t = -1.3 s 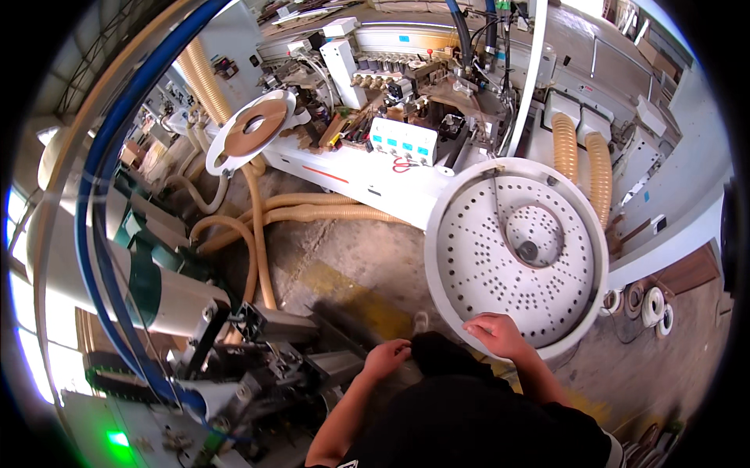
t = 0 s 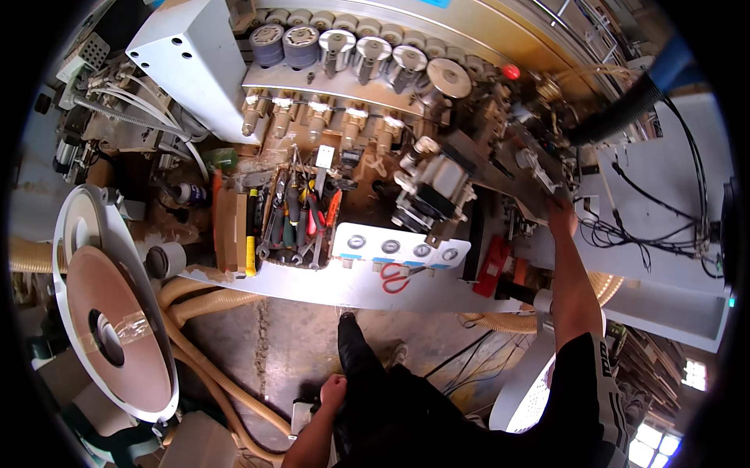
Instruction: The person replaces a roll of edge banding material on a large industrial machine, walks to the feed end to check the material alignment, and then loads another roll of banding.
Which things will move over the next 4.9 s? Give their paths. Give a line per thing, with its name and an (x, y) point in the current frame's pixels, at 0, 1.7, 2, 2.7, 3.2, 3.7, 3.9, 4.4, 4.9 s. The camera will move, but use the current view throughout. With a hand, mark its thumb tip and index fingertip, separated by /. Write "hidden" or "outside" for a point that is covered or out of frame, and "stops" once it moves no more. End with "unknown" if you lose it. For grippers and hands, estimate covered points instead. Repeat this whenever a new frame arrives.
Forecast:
left hand: (344, 378)/(345, 378) (489, 461)/(483, 458) outside (561, 441)/(559, 439) (568, 365)/(566, 367) (588, 347)/(585, 347) (612, 339)/(610, 338) (636, 312)/(634, 310) (651, 254)/(649, 254)
right hand: (548, 200)/(555, 198) (427, 451)/(428, 444) (456, 456)/(456, 450) (505, 457)/(499, 457) (544, 421)/(543, 420) (578, 391)/(577, 391) (581, 383)/(580, 382) (622, 334)/(620, 336) (637, 297)/(635, 295)

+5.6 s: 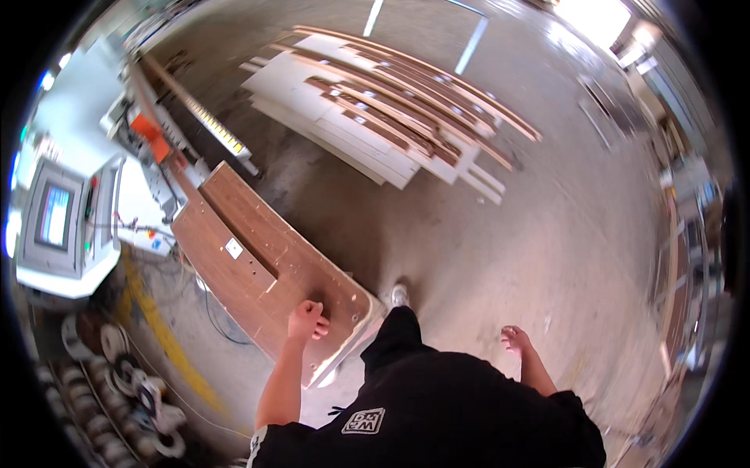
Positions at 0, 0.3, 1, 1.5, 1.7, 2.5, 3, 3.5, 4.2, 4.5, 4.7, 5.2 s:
brown wood-grain strip with white label: (224, 235) (224, 235) (201, 198) (184, 192) (180, 187) (170, 172) (170, 178) (172, 170) hidden hidden hidden hidden
brown wood-grain strip with white label: hidden (381, 104) (381, 104) (381, 104) (381, 104) (381, 104) (381, 104) (381, 104) (381, 104) (385, 110) (381, 103) (338, 71)
left hand: (322, 303)/(323, 310) (326, 298)/(331, 311) (224, 227)/(213, 229) (206, 218)/(196, 222) (195, 204)/(187, 209) (179, 182)/(172, 184) (186, 196)/(180, 199) (217, 160)/(211, 168) (224, 163)/(211, 173) (222, 164)/(209, 172) (223, 162)/(210, 171) (235, 154)/(216, 156)
right hand: (504, 331)/(502, 331) (490, 250)/(488, 249) (415, 147)/(413, 151) (377, 124)/(381, 123) (354, 119)/(357, 120) (337, 108)/(340, 112) (342, 120)/(349, 126) (354, 125)/(359, 130) (390, 104)/(394, 104) (394, 113)/(399, 112) (392, 107)/(396, 105) (360, 74)/(363, 69)

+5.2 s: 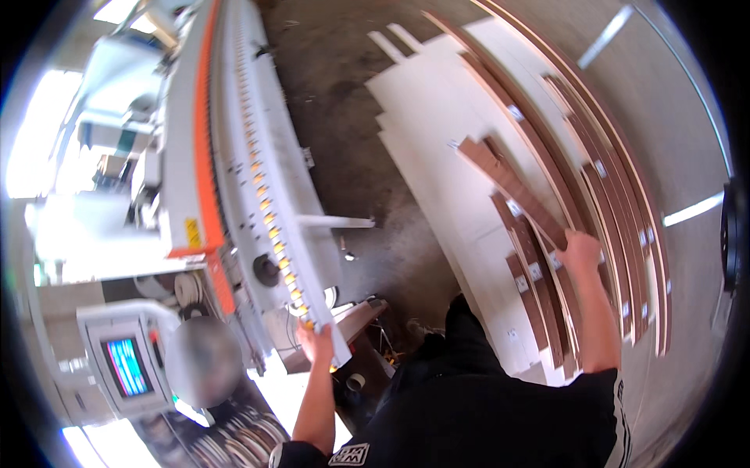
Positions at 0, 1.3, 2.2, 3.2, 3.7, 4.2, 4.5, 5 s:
brown wood-grain strip with white label: (533, 211) (284, 399) (284, 399) (299, 384) (293, 390) stops
air blow gun with long nozzle and hose: (222, 381) (222, 381) (212, 427) outside (272, 450) (295, 423) (294, 424) (266, 449)
left hand: (329, 324)/(302, 318) (309, 409)/(295, 409) (219, 421)/(216, 419) outside (274, 451)/(270, 450) (294, 425)/(290, 421) (295, 427)/(290, 422) (272, 452)/(266, 447)
right hand: (561, 253)/(570, 241) (405, 365)/(398, 351) (359, 385)/(347, 372) (321, 401)/(299, 386) (352, 374)/(351, 370) (411, 343)/(414, 351) (412, 341)/(419, 347) (415, 336)/(420, 335)

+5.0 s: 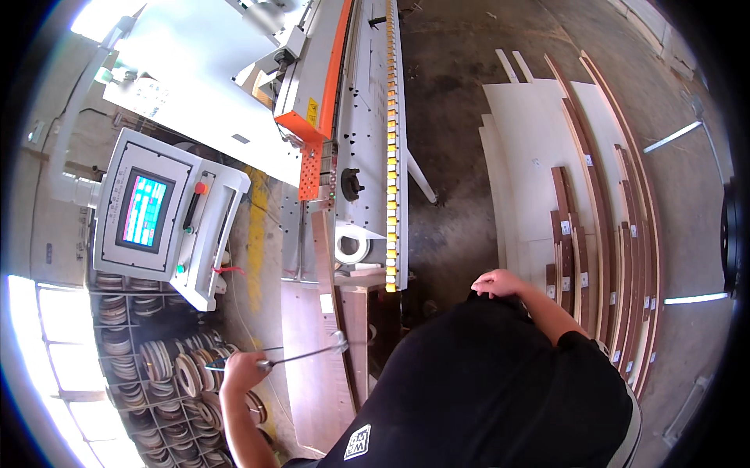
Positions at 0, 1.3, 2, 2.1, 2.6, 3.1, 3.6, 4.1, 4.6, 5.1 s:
brown wood-grain strip with white label: (328, 307) (328, 307) (328, 307) (328, 307) (328, 307) (328, 307) (328, 305) (306, 253) (305, 243) (306, 239)
air blow gun with long nozzle and hose: (264, 365) (253, 348) (261, 325) (256, 319) (224, 285) (235, 279) stops
left hand: (269, 371)/(264, 363) (262, 351)/(255, 348) (273, 329)/(263, 328) (270, 319)/(262, 321) (231, 274)/(235, 275) (257, 273)/(247, 276) (342, 322)/(334, 309) (317, 266)/(313, 256) (317, 254)/(312, 249) (317, 253)/(313, 243)
right hand: (475, 286)/(475, 290) (440, 315)/(432, 311) (428, 281)/(427, 283) (449, 291)/(452, 292) (511, 325)/(516, 325) (505, 332)/(509, 332) (497, 319)/(502, 319) (506, 317)/(511, 318) (516, 316)/(518, 316) (512, 316)/(517, 317)

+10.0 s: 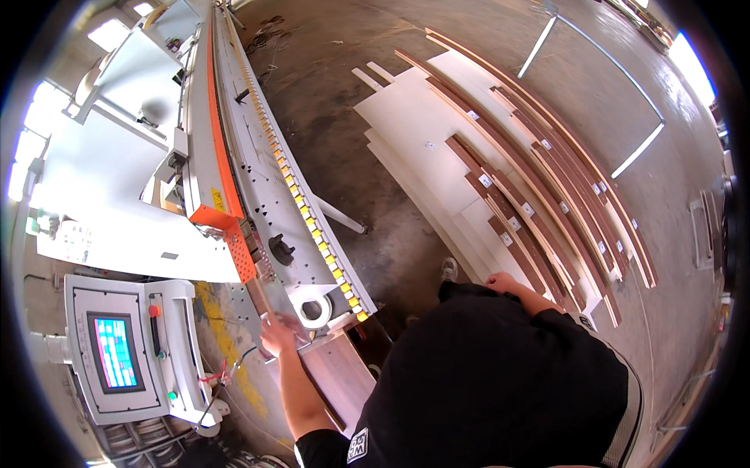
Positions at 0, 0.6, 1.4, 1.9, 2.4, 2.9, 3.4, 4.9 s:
brown wood-grain strip with white label: (265, 314) (265, 316) (266, 314) (266, 312) (266, 313) (266, 313) (266, 313) (259, 286)
left hand: (281, 325)/(270, 312) (282, 326)/(270, 313) (284, 326)/(272, 312) (284, 325)/(271, 312) (288, 326)/(272, 312) (287, 325)/(271, 313) (287, 326)/(273, 317) (263, 287)/(256, 282)

